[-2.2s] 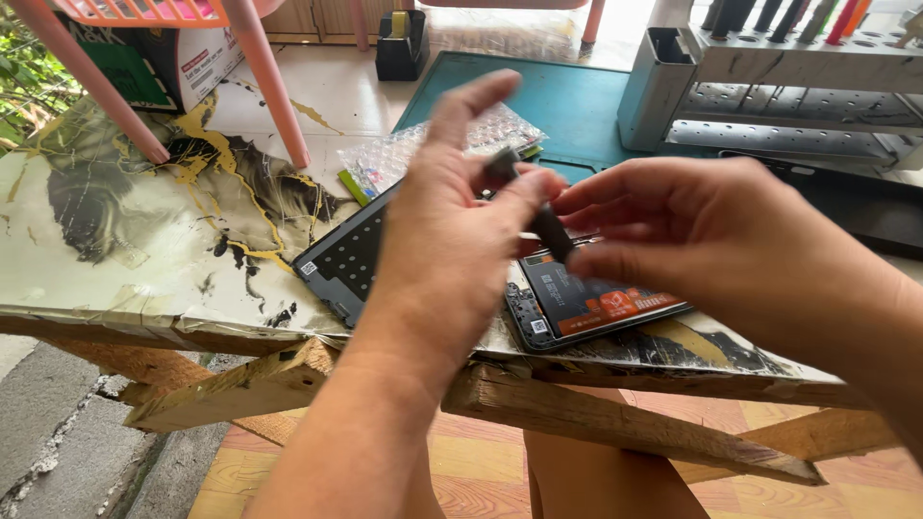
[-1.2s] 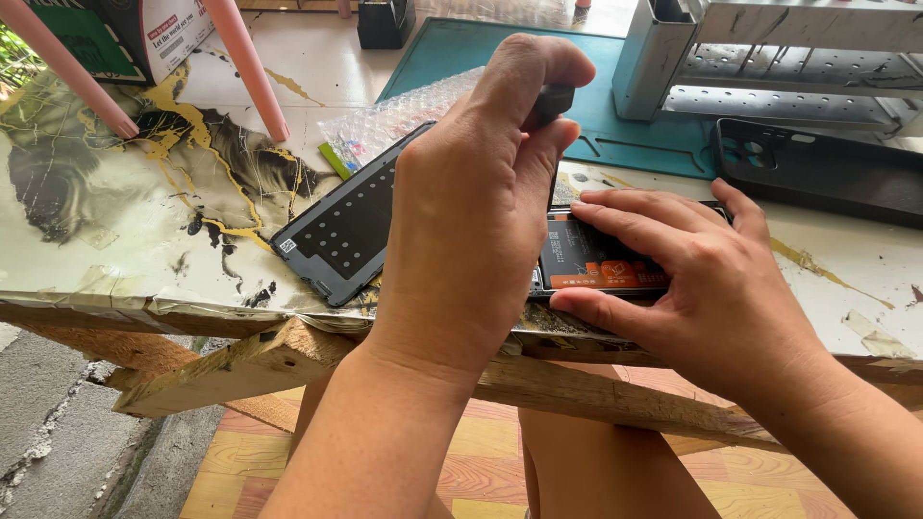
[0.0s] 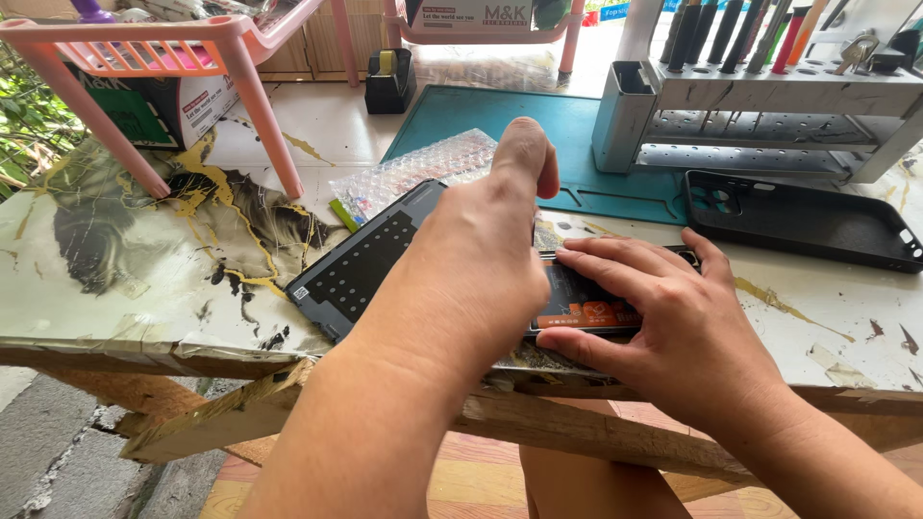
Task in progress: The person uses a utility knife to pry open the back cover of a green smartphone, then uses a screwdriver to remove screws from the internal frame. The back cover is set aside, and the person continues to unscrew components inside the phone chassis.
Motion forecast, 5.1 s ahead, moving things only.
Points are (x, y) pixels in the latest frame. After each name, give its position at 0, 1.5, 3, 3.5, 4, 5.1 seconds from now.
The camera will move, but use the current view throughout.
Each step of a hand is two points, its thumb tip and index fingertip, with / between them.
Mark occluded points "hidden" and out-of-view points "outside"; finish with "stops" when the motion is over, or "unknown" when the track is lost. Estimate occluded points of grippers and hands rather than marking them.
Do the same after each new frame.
black precision screwdriver: hidden (504, 227) (466, 222) (483, 241) (492, 241) hidden
left hand: (536, 233)/(533, 181) (521, 236)/(492, 185) (510, 238)/(456, 192) (490, 250)/(474, 194) (490, 254)/(491, 201) (528, 224)/(484, 184)
right hand: (549, 348)/(569, 256) (545, 349)/(563, 258) (532, 296)/(527, 277) (537, 294)/(538, 286) (536, 290)/(537, 285) (531, 303)/(528, 289)

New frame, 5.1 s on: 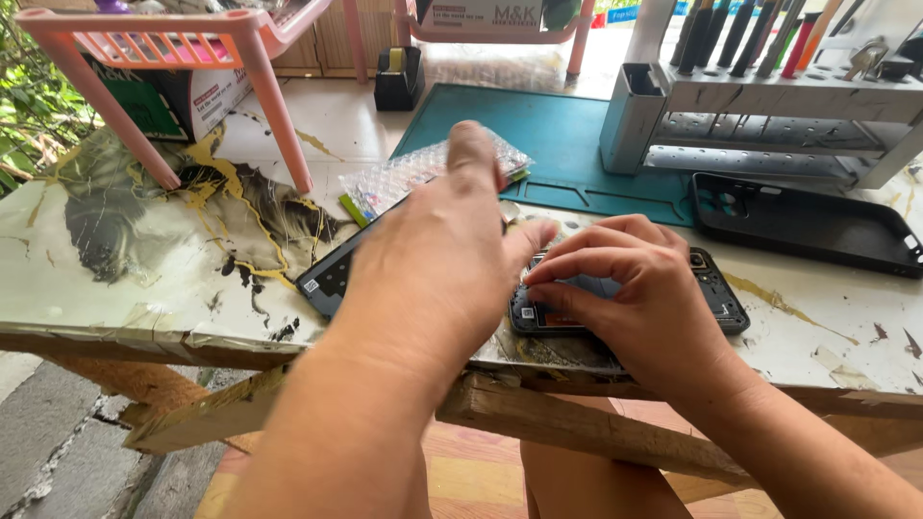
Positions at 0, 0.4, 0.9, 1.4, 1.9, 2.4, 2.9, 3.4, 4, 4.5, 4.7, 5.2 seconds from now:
black precision screwdriver: hidden hidden (519, 227) (509, 214) (485, 205) (492, 206) (520, 247) (545, 257) (538, 252) (527, 243) stops
left hand: (539, 220)/(496, 179) (525, 233)/(496, 190) (530, 242)/(519, 184) (535, 216)/(499, 178) (527, 219)/(489, 172) (516, 213)/(499, 163) (533, 265)/(523, 213) (540, 285)/(570, 224) (535, 266)/(534, 217) (541, 247)/(487, 206) (545, 262)/(513, 208) (552, 263)/(500, 210)
right hand: (539, 298)/(536, 284) (539, 303)/(536, 284) (539, 299)/(534, 288) (538, 300)/(533, 283) (538, 296)/(533, 279) (539, 285)/(545, 276) (540, 279)/(551, 271) (548, 280)/(553, 272) (542, 285)/(551, 273) stops

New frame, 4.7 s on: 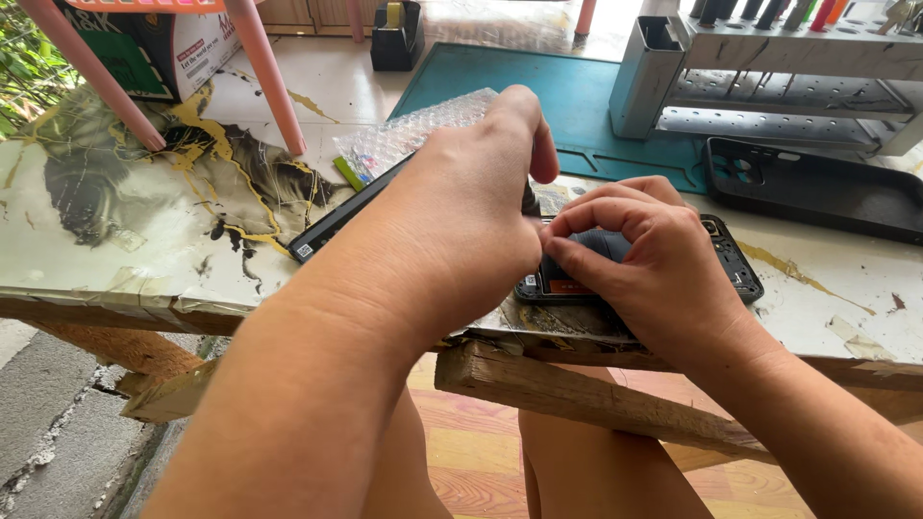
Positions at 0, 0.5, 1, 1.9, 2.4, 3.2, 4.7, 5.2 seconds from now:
black precision screwdriver: (531, 200) (530, 206) (530, 212) (525, 203) (517, 193) (519, 175) (539, 211) (517, 201)
left hand: (554, 225)/(521, 166) (562, 227)/(506, 169) (564, 242)/(524, 173) (548, 227)/(521, 167) (548, 220)/(516, 165) (552, 194)/(520, 140) (550, 248)/(542, 193) (544, 218)/(515, 172)
right hand: (548, 252)/(551, 239) (547, 253)/(552, 238) (555, 268)/(561, 249) (561, 282)/(565, 269) (559, 287)/(552, 270) (555, 285)/(560, 270) stops

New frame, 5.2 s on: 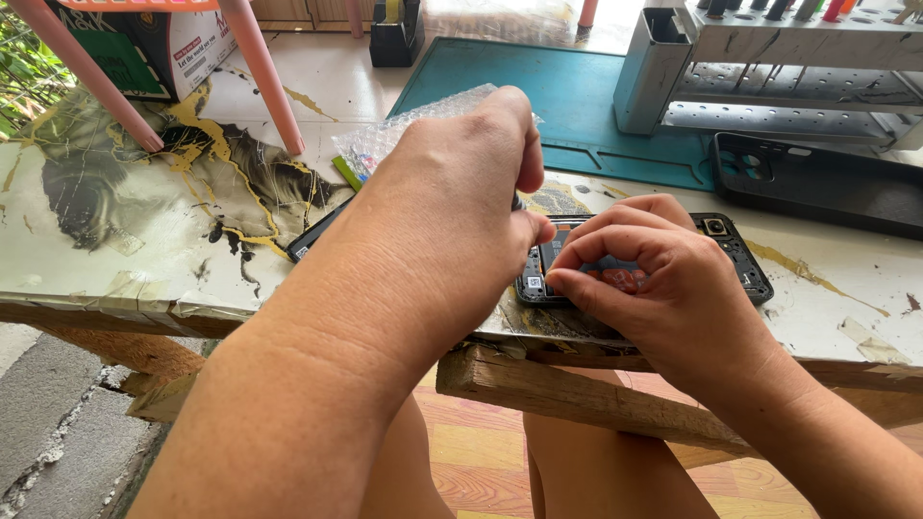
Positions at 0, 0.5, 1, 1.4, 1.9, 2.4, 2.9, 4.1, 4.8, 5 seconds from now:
black precision screwdriver: (518, 202) (528, 207) hidden hidden hidden hidden hidden (501, 186) (513, 195) (514, 199)
left hand: (545, 219)/(515, 172) (537, 218)/(529, 168) (550, 204)/(505, 159) (528, 214)/(502, 155) (535, 219)/(518, 154) (538, 214)/(499, 154) (531, 229)/(496, 156) (518, 212)/(486, 160) (515, 215)/(500, 155) (527, 221)/(505, 158)

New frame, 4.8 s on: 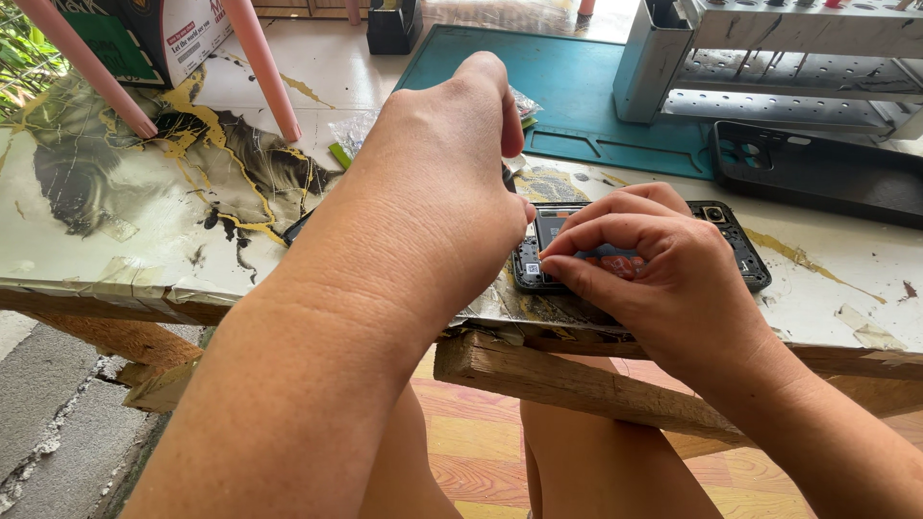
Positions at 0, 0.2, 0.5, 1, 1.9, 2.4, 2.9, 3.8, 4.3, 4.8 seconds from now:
black precision screwdriver: (509, 179) (510, 183) (532, 192) hidden hidden hidden hidden hidden hidden (481, 291)
left hand: (511, 199)/(495, 138) (523, 205)/(501, 141) (525, 213)/(539, 144) (538, 193)/(501, 138) (495, 224)/(519, 202) (527, 283)/(490, 235) (531, 249)/(521, 217) (534, 272)/(518, 227) (556, 290)/(511, 243) (569, 226)/(553, 253)
right hand: (553, 272)/(555, 260) (552, 272)/(557, 260) (553, 273)/(557, 259) (555, 274)/(557, 260) (556, 278)/(557, 262) (554, 278)/(559, 259) (558, 277)/(559, 253) (560, 277)/(558, 258) (557, 280)/(559, 258) (563, 255)/(564, 239)

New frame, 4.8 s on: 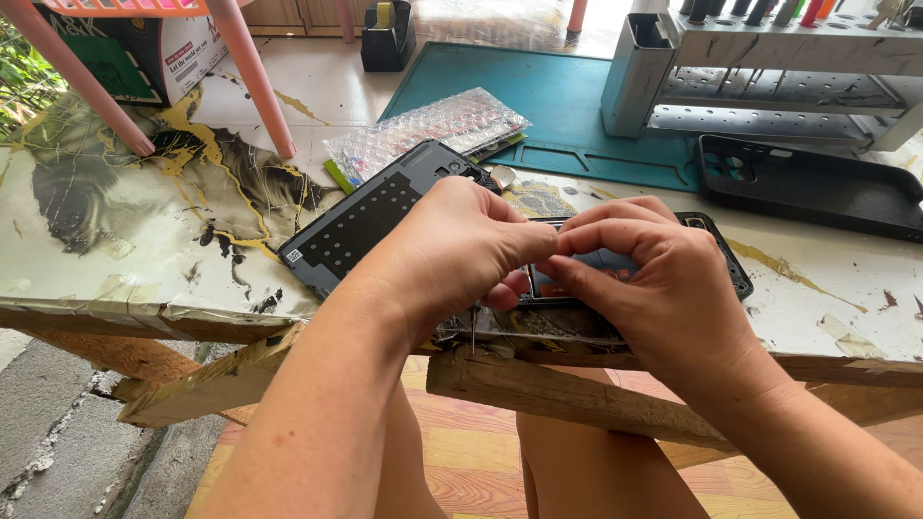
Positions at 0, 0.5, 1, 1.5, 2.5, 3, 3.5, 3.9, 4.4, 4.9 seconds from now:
black precision screwdriver: (473, 306) (467, 308) (460, 152) (480, 146) (491, 149) (496, 150) (489, 158) (488, 152) (493, 158) (454, 147)
left hand: (558, 242)/(543, 268) (556, 239)/(536, 255) (484, 140)/(450, 56) (507, 153)/(486, 75) (526, 144)/(483, 106) (522, 162)/(490, 92) (514, 161)/(473, 110) (523, 152)/(469, 108) (519, 159)/(483, 93) (493, 148)/(438, 94)
right hand: (553, 270)/(554, 254) (555, 269)/(559, 258) (546, 281)/(551, 271) (547, 279)/(551, 271) (548, 277)/(552, 269) (547, 277)/(551, 270) (549, 279)/(553, 269) (550, 280)/(554, 271) (555, 280)/(559, 272) (565, 264)/(563, 257)

